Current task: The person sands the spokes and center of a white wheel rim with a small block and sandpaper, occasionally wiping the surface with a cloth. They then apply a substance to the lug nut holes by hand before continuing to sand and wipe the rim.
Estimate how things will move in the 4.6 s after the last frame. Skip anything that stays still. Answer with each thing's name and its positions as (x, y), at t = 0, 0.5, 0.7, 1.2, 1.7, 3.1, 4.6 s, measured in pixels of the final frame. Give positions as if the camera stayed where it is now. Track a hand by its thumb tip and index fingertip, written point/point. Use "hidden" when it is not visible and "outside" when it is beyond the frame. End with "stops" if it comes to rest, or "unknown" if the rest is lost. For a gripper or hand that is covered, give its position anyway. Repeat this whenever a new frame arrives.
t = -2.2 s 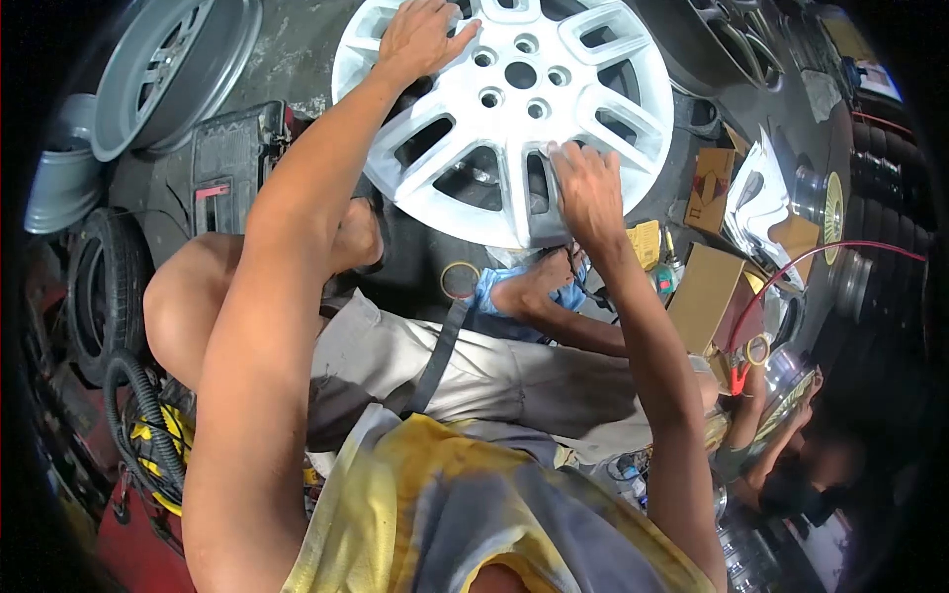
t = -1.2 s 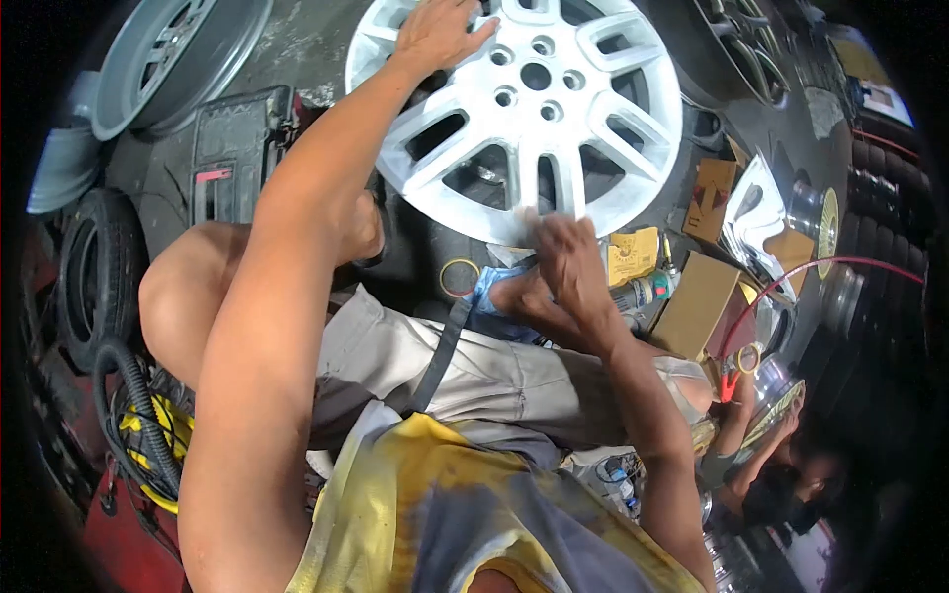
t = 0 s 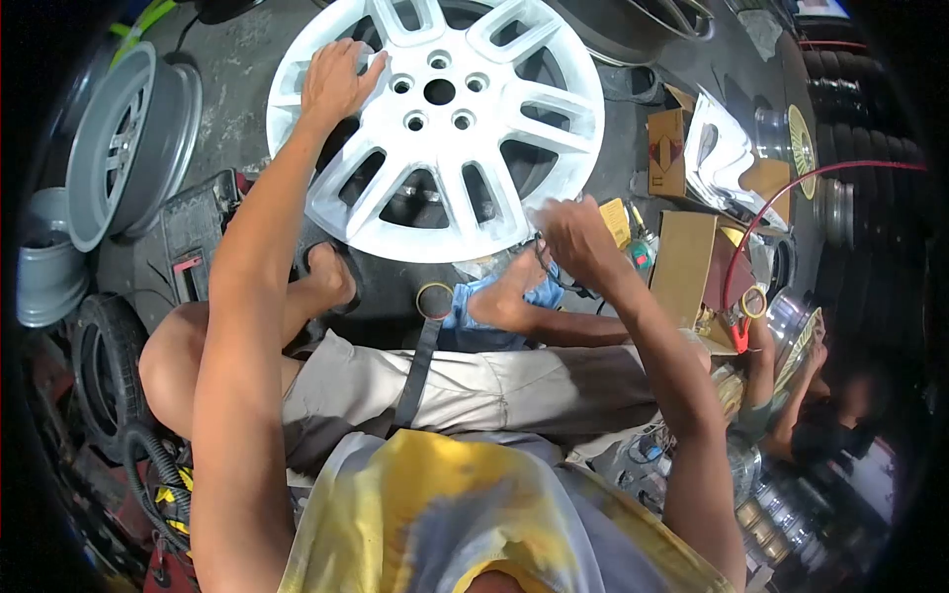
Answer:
small sanding block with sandpaper: (540, 215) (585, 159) (592, 157) (581, 157) (598, 158) (553, 146) (540, 233)
right hand: (546, 230)/(536, 216) (603, 169)/(586, 153) (607, 168)/(591, 154) (597, 172)/(586, 157) (609, 180)/(598, 163) (565, 174)/(557, 165) (523, 240)/(536, 226)

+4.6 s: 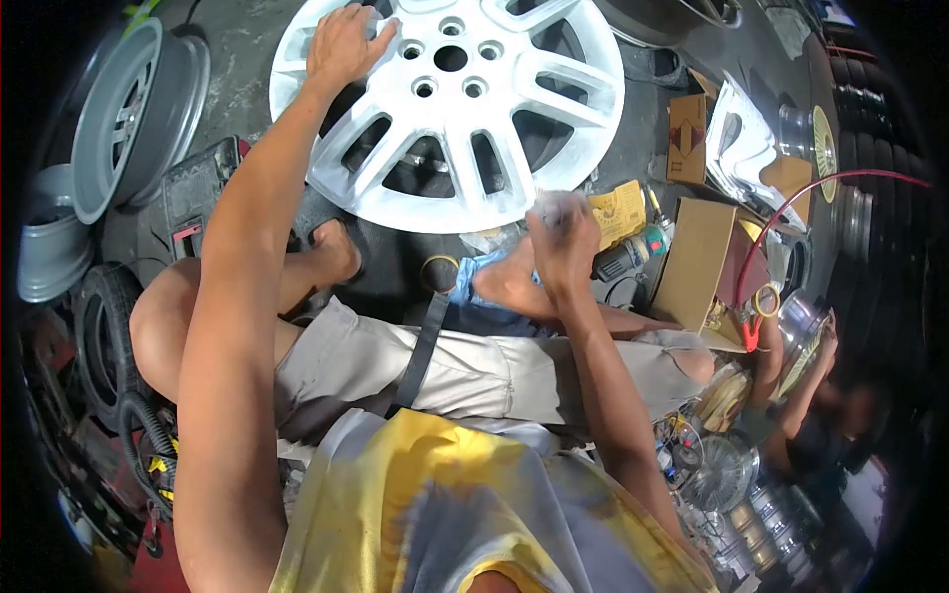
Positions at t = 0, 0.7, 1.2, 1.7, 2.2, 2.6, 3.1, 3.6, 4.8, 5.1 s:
small sanding block with sandpaper: (553, 208) (567, 233) (571, 195) (608, 152) (571, 86) (513, 166) (590, 219) (576, 238) (574, 187) (570, 166)
left hand: (392, 26)/(362, 14) (392, 24)/(366, 23) (395, 26)/(368, 10) (410, 46)/(390, 16) (380, 90)/(357, 112) (364, 26)/(343, 46) (397, 38)/(376, 25) (403, 42)/(378, 18) stops
right hand: (536, 215)/(550, 200) (546, 233)/(555, 227) (563, 201)/(571, 190) (603, 153)/(610, 150) (561, 91)/(576, 87) (504, 173)/(518, 163) (581, 217)/(586, 210) (575, 233)/(573, 226) (568, 187)/(568, 176) (573, 181)/(569, 178)

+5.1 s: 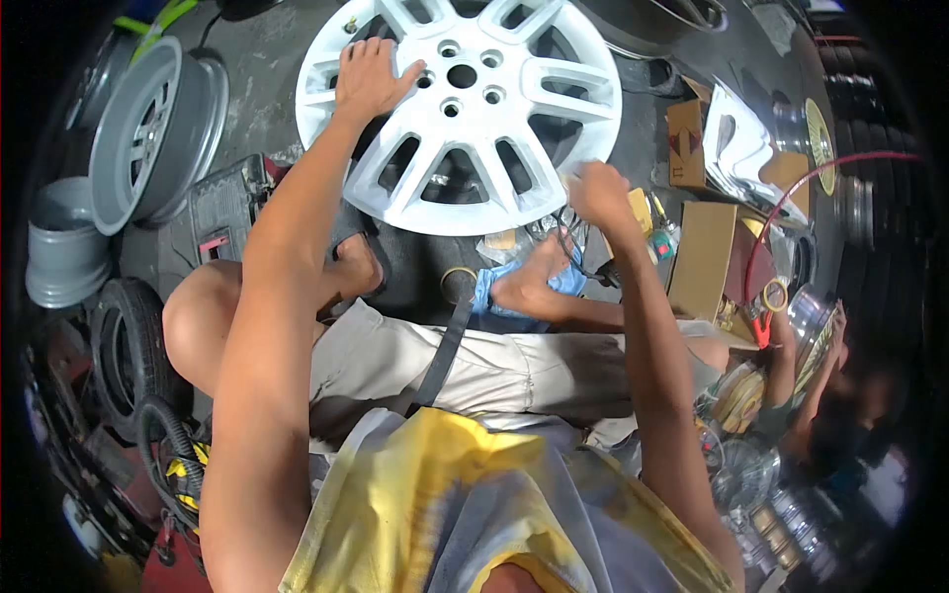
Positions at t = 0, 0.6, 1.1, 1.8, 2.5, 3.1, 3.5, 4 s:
small sanding block with sandpaper: (575, 175) (575, 199) (580, 179) (583, 157) (625, 144) (638, 94) (587, 101) (573, 92)
left hand: (421, 64)/(385, 45) (422, 66)/(386, 42) (422, 66)/(387, 45) (420, 66)/(387, 46) (420, 67)/(386, 45) (419, 66)/(385, 44) (413, 64)/(388, 45) (402, 115)/(375, 122)
right hand: (579, 189)/(576, 186) (568, 210)/(572, 193) (573, 187)/(575, 171) (578, 166)/(577, 154) (622, 164)/(617, 135) (639, 100)/(639, 89) (588, 109)/(595, 100) (563, 95)/(578, 85)

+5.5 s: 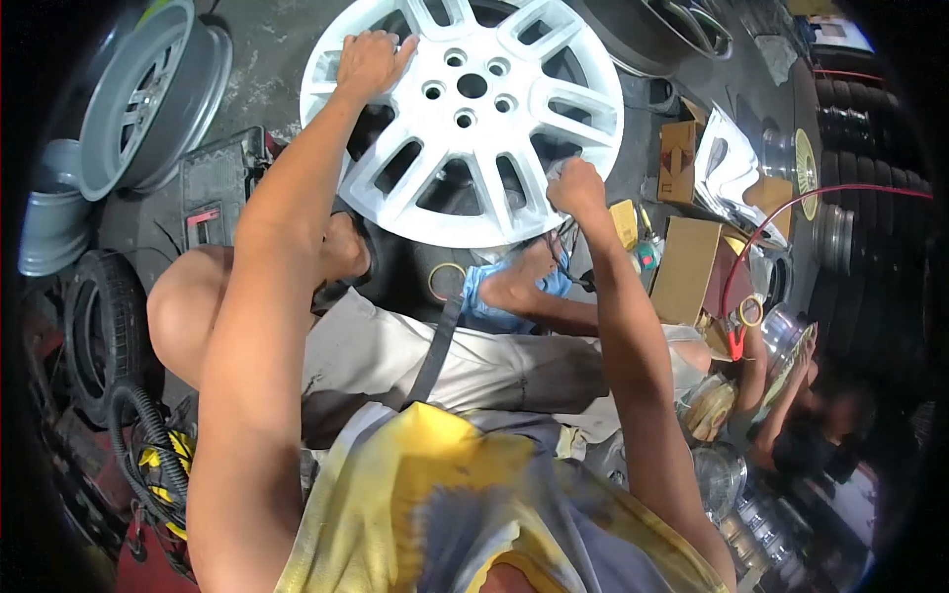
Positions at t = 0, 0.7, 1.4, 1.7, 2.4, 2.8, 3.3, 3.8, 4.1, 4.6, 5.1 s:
small sanding block with sandpaper: (558, 169) (573, 249) (521, 206) (496, 223) (611, 160) (595, 128) (578, 118) (595, 228) (532, 222) (527, 223) (518, 215)
left hand: (415, 42)/(390, 45) (419, 43)/(392, 49) (413, 45)/(389, 53) (414, 42)/(390, 51) (414, 39)/(386, 47) (415, 68)/(398, 39) (414, 98)/(387, 118) (391, 52)/(365, 79) (400, 55)/(371, 78) stops
right hand: (555, 178)/(562, 184) (577, 251)/(572, 243) (521, 206)/(530, 210) (491, 241)/(496, 242) (622, 170)/(612, 154) (589, 142)/(587, 130) (579, 122)/(585, 112) (586, 233)/(586, 223) (539, 233)/(530, 219) (526, 235)/(525, 229) (518, 231)/(517, 223)

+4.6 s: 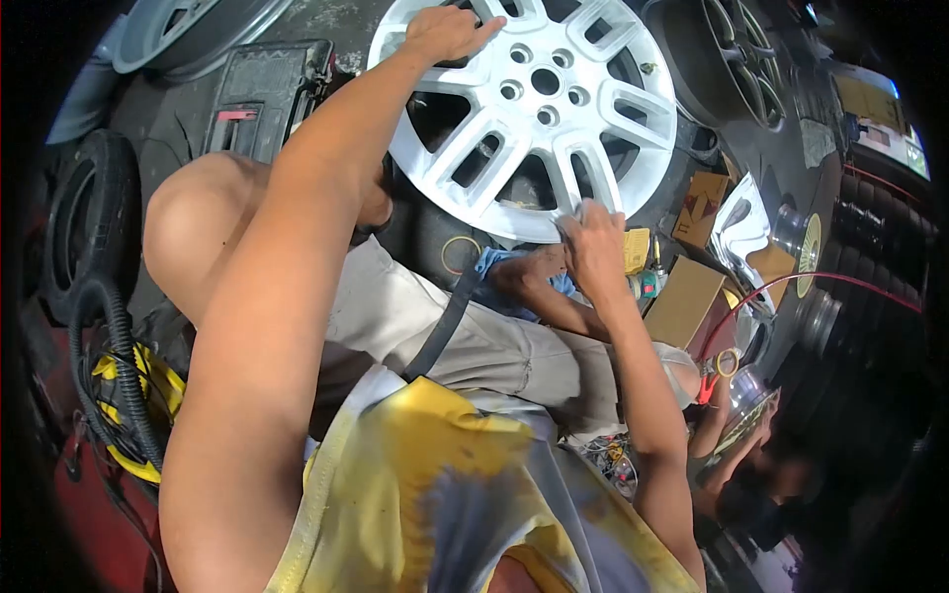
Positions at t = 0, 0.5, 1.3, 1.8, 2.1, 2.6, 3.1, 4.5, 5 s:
small sanding block with sandpaper: (569, 221) (562, 211) (572, 224) (594, 223) (582, 230) (539, 222) (513, 210) (648, 167) (641, 184)
right hand: (566, 232)/(565, 226) (558, 226)/(559, 218) (580, 242)/(578, 221) (586, 231)/(587, 222) (579, 241)/(583, 221) (533, 234)/(534, 223) (504, 224)/(507, 216) (647, 183)/(642, 163) (635, 205)/(627, 184)

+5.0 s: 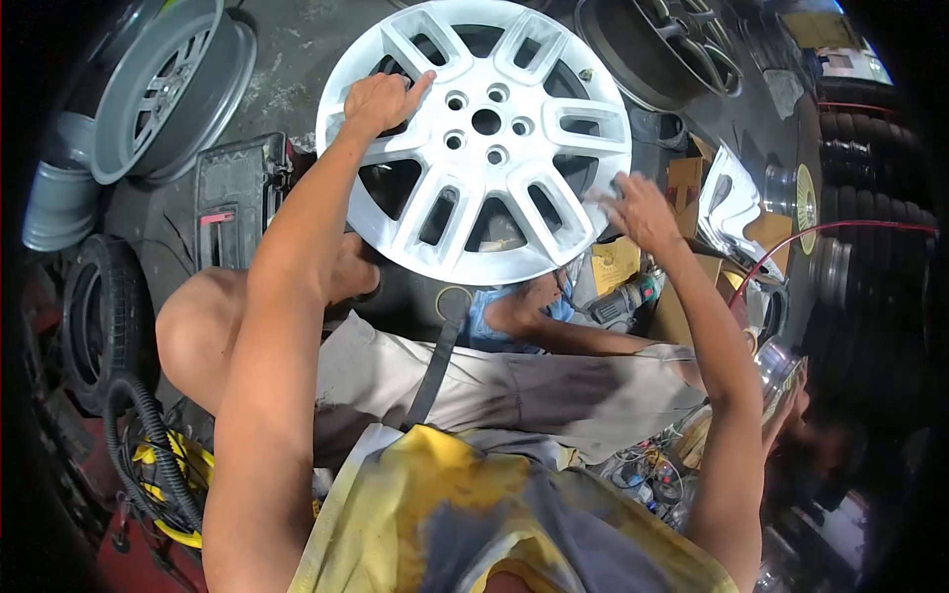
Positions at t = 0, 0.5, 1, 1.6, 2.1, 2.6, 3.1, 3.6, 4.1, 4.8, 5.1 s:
small sanding block with sandpaper: (605, 196) (602, 204) (624, 180) (626, 192) (604, 193) (601, 197) (601, 217) (658, 215) (552, 117) (524, 111) (524, 110)
right hand: (604, 218)/(592, 199) (601, 215)/(585, 197) (623, 200)/(618, 172) (626, 209)/(623, 182) (607, 202)/(599, 179) (602, 212)/(596, 200) (606, 230)/(591, 207) (649, 229)/(648, 206) (548, 134)/(548, 111) (536, 128)/(524, 101) (519, 131)/(523, 114)

